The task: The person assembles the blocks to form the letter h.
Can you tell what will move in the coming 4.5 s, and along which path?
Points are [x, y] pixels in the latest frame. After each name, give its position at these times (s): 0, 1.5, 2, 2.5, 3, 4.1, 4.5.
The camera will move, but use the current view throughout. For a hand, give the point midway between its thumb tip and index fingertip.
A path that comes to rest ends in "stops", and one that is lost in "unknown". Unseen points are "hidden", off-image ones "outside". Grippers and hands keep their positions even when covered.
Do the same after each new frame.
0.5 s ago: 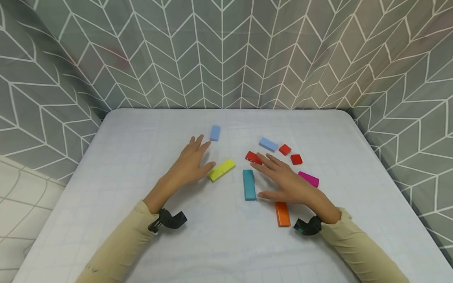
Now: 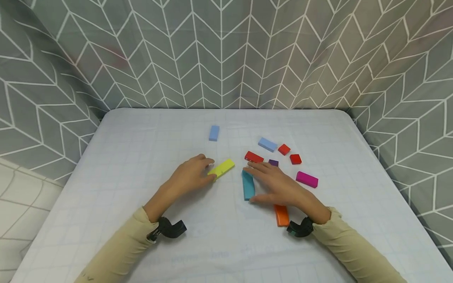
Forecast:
long teal block: [248, 185] [231, 189] [218, 194] [209, 198] stops
left hand: [212, 171] [201, 163] [194, 167] [192, 175] [193, 182] [205, 199] [204, 200]
right hand: [246, 188] [229, 194] [216, 200] [206, 204] [203, 201] [216, 170] [215, 169]

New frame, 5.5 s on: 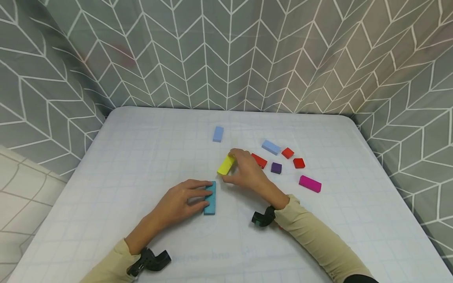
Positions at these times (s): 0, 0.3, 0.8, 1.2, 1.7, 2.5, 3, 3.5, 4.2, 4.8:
long yellow block: [226, 164] [221, 166] [212, 167] stops
light blue block: [271, 147] [271, 147] [271, 147] [271, 147] [271, 147] [271, 149] [270, 151] [264, 143] [233, 134] [222, 134]
left hand: [209, 202] [209, 202] [209, 201] [209, 190] [211, 180] [211, 180] unknown
right hand: [224, 167] [217, 169] [209, 170] [210, 170] [235, 157] [271, 149] [269, 151] [263, 144] [231, 135] [220, 135]

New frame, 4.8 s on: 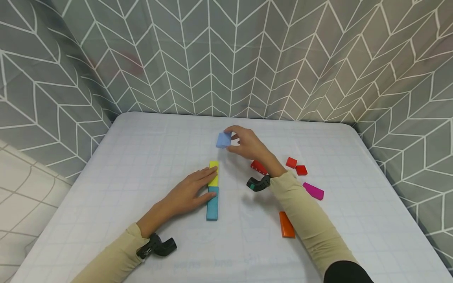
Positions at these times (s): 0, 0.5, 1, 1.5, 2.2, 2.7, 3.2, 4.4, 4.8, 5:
light blue block: [220, 140] [220, 140] [220, 140] [220, 140] [220, 140] [220, 140] [222, 142] [226, 137] stops
light blue block: [226, 139] [219, 143] [215, 147] [214, 151] stops
right hand: [224, 141] [217, 145] [213, 148] [212, 152] [212, 155] [213, 155] [218, 144] [225, 138] stops

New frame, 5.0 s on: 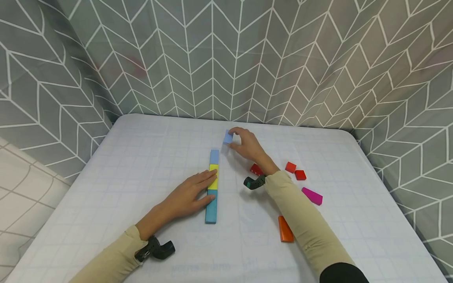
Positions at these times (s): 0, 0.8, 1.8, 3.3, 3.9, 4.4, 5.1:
light blue block: [228, 138] [222, 135] [217, 136] [215, 144] stops
right hand: [227, 138] [221, 136] [216, 137] [214, 144] [214, 144] [218, 143] [235, 149]

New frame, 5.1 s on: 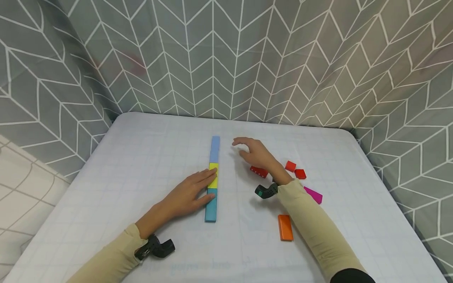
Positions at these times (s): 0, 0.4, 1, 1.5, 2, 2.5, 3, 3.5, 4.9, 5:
red rectangular block with white marks: [259, 171] [259, 171] [259, 171] [259, 171] [258, 169] [259, 170] [259, 170] [259, 170] [248, 166] [245, 167]
right hand: [235, 148] [240, 153] [247, 159] [249, 161] [255, 166] [258, 171] [259, 172] [259, 172] [248, 168] [246, 168]

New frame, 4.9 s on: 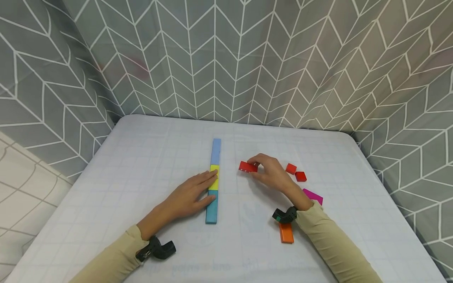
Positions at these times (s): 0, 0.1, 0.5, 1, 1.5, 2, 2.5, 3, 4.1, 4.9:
red rectangular block with white marks: [248, 167] [246, 167] [240, 166] [235, 166] [232, 167] [230, 168] stops
right hand: [248, 169] [246, 169] [240, 168] [234, 169] [231, 169] [228, 170] [226, 170] [226, 171] [232, 167] [255, 165]

